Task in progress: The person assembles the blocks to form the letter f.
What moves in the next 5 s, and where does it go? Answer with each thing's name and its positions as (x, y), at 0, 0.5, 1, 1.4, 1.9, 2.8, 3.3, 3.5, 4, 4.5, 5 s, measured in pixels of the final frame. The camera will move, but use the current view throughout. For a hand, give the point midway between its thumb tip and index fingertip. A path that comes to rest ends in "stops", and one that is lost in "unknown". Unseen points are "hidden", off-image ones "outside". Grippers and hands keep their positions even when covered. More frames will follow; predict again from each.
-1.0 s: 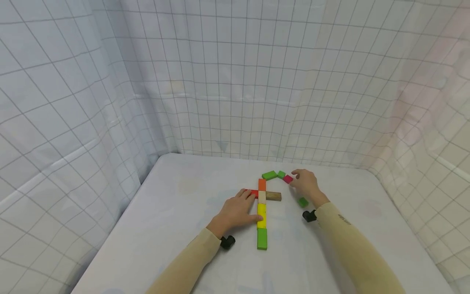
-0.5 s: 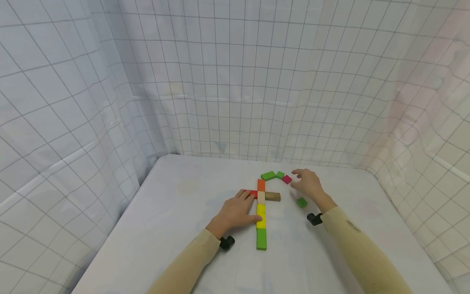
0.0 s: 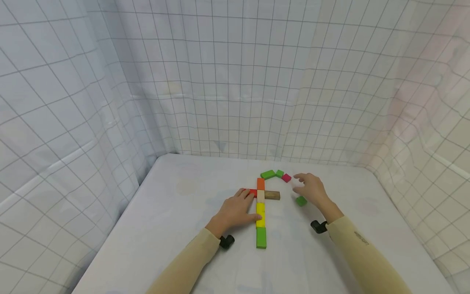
small green square block: (301, 201) (301, 201) (301, 201) (301, 200) (301, 201) (302, 202) (300, 198) (299, 196) (298, 191) (297, 187) (296, 184)
right hand: (286, 183) (289, 192) (290, 200) (292, 201) (291, 201) (292, 202) (292, 198) (291, 195) (290, 191) (289, 188) (288, 185)

